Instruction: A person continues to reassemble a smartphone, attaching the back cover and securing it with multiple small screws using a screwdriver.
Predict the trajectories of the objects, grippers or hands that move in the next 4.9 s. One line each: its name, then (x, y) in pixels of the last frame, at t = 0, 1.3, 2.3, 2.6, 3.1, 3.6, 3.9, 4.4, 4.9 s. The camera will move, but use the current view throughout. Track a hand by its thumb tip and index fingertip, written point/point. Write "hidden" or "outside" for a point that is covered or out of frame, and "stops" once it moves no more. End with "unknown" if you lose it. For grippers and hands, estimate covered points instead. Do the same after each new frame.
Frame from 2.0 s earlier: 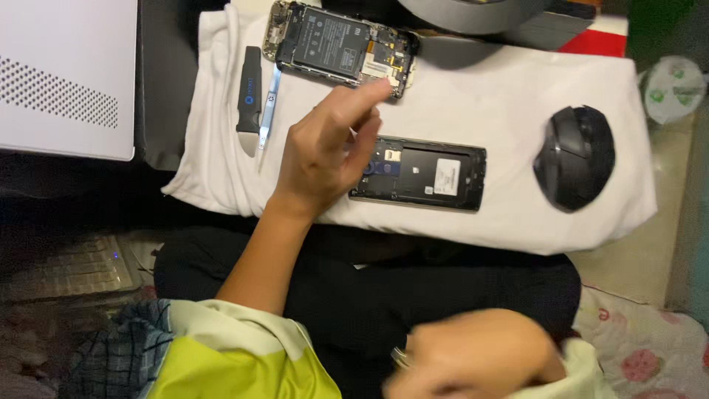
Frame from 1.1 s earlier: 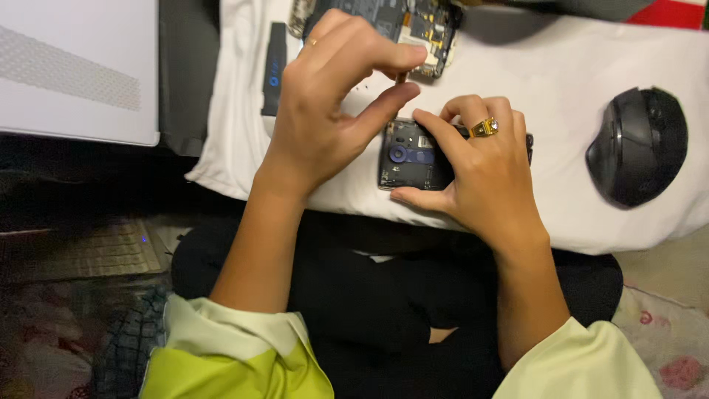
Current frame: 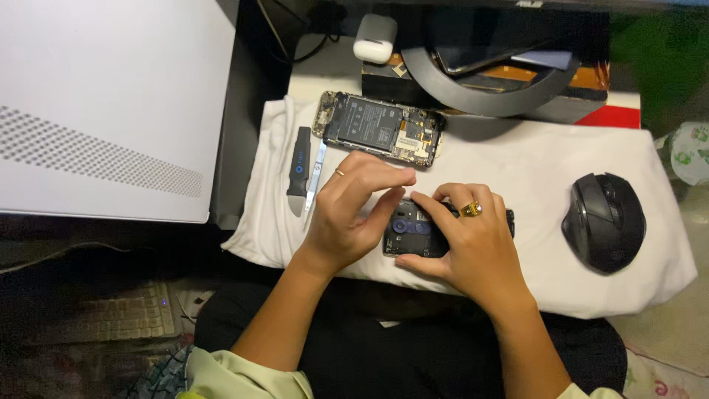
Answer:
gold precision screwdriver: (399, 188) (372, 162) (361, 160) (397, 183) (402, 184) (403, 186) stops
left hand: (400, 186)/(408, 175) (383, 174)/(367, 136) (373, 168)/(337, 126) (408, 196)/(379, 154) (413, 198)/(385, 155) (415, 202)/(387, 160) (415, 202)/(387, 161) (416, 203)/(388, 162) (410, 206)/(388, 171)
right hand: (396, 260)/(414, 195) (395, 260)/(415, 195) (414, 224)/(426, 195) (419, 218)/(427, 203) (423, 212)/(430, 214) (423, 212)/(433, 215) (422, 211)/(434, 215) (423, 211)/(434, 215) (405, 236)/(426, 199)

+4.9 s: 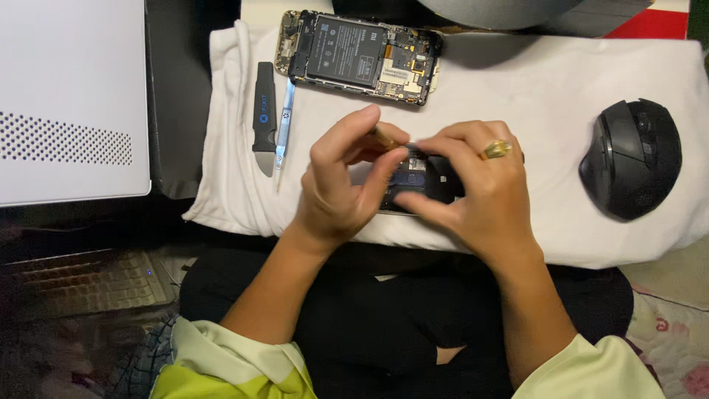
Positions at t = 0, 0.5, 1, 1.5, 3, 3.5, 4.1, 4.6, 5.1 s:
left hand: (399, 157)/(367, 114) (398, 151)/(381, 119) (410, 159)/(412, 141) (417, 160)/(419, 134) (405, 156)/(415, 124) (402, 155)/(423, 130) (405, 162)/(427, 135) (415, 163)/(438, 133) (416, 162)/(440, 137)
right hand: (396, 191)/(419, 146) (388, 217)/(406, 141) (388, 217)/(414, 149) (388, 215)/(418, 146) stops

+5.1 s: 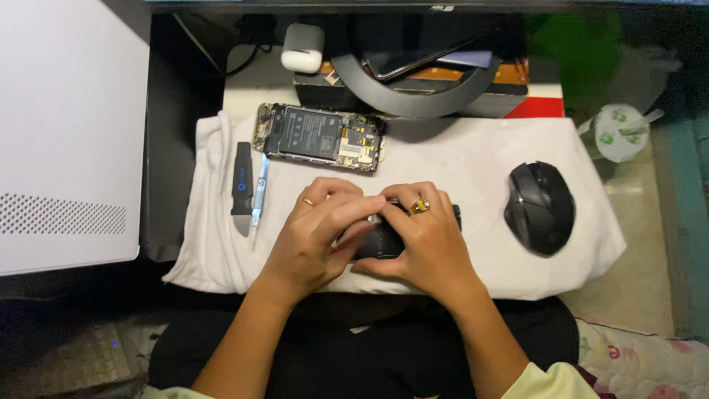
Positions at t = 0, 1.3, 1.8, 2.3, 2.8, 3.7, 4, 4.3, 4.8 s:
gold precision screwdriver: hidden (275, 164) (332, 190) (339, 191) (344, 193) (375, 221) (379, 225) hidden hidden
left hand: (370, 219)/(384, 199) (284, 168)/(253, 136) (338, 198)/(304, 163) (345, 200)/(315, 165) (348, 201)/(319, 167) (381, 228)/(371, 210) (383, 234)/(377, 220) (389, 233)/(396, 228) (385, 230)/(394, 224)
right hand: (357, 263)/(375, 216) (354, 263)/(366, 201) (371, 221)/(376, 207) (376, 216)/(382, 218) (375, 216)/(381, 216) (390, 206)/(383, 203) stops

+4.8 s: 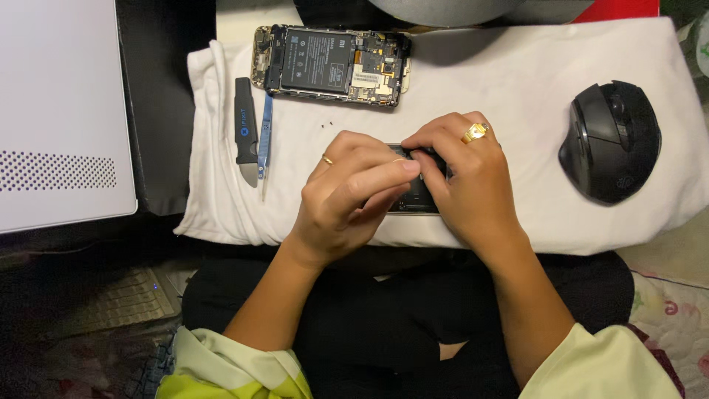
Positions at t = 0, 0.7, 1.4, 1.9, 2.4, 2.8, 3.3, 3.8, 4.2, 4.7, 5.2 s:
black smartphone with blue camera surround: (420, 185) (425, 187) (422, 199) (423, 198) (420, 191) (421, 200) (422, 192) (415, 179) stops
tiny dark screw: (330, 123) (330, 123) (330, 123) (330, 123) (330, 123) (330, 123) (330, 123) (330, 123) (332, 122) (342, 124) (350, 125)
left hand: (408, 177)/(418, 169) (416, 185)/(423, 165) (405, 176)/(431, 176) (406, 174)/(433, 173) (415, 176)/(427, 173) (413, 175)/(436, 180) (411, 181)/(434, 177) (304, 112)/(258, 79) (301, 111)/(255, 75) (304, 113)/(250, 78) (308, 117)/(252, 80)

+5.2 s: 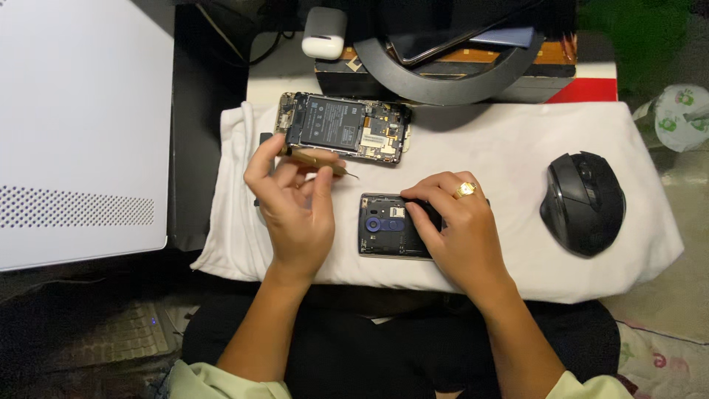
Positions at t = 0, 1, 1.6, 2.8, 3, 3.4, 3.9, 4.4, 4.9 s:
black smartphone with blue camera surround: (417, 227) (412, 232) (412, 233) (433, 207) stops
gold precision screwdriver: (318, 162) (362, 185) (365, 186) (367, 200) (369, 199) (375, 205) (381, 216) stops
left hand: (323, 170)/(280, 139) (370, 194)/(334, 158) (374, 196)/(339, 160) (374, 209)/(352, 186) (375, 209)/(357, 188) (381, 212)/(366, 196) (386, 217)/(381, 204) (382, 215)/(381, 204) (387, 219)/(379, 205)
right hand: (410, 201)/(405, 195) (398, 207)/(405, 204) (403, 205)/(408, 209) (416, 240)/(423, 183) stops

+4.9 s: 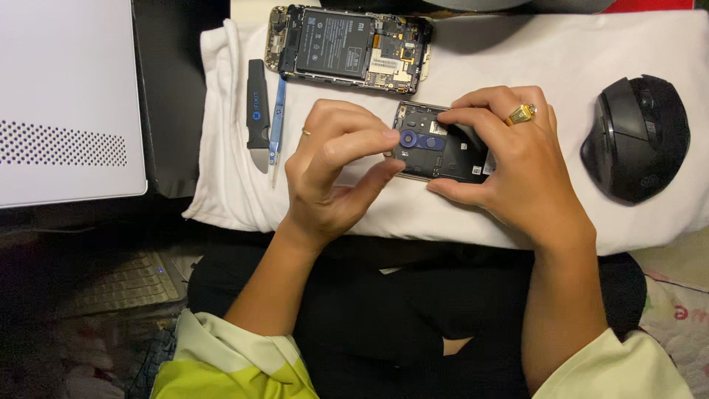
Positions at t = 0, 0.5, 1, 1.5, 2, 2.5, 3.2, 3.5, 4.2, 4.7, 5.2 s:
black smartphone with blue camera surround: (454, 145) (454, 144) (455, 147) (453, 145) (453, 145) (454, 144) (453, 145) (453, 145) (451, 145) (434, 148) (433, 150)
gold precision screwdriver: (389, 153) (384, 154) (386, 155) (389, 153) (391, 155) (392, 156) (389, 162) (398, 154) (306, 94) (290, 80) (343, 107)
left hand: (399, 156)/(390, 136) (398, 154)/(381, 142) (399, 157)/(378, 145) (385, 150)/(386, 141) (388, 147)/(393, 140) (386, 148)/(390, 143) (400, 161)/(394, 150) (399, 155)/(389, 150) (336, 105)/(279, 70) (309, 90)/(252, 47) (362, 118)/(303, 68)
right hand: (428, 186)/(442, 119) (427, 185)/(441, 119) (429, 186)/(441, 118) (429, 185)/(441, 118) (429, 186)/(440, 118) (429, 187)/(441, 118) (428, 184)/(440, 118) (428, 185)/(440, 119) (427, 183)/(437, 123) (410, 188)/(419, 137) (407, 164)/(418, 133)

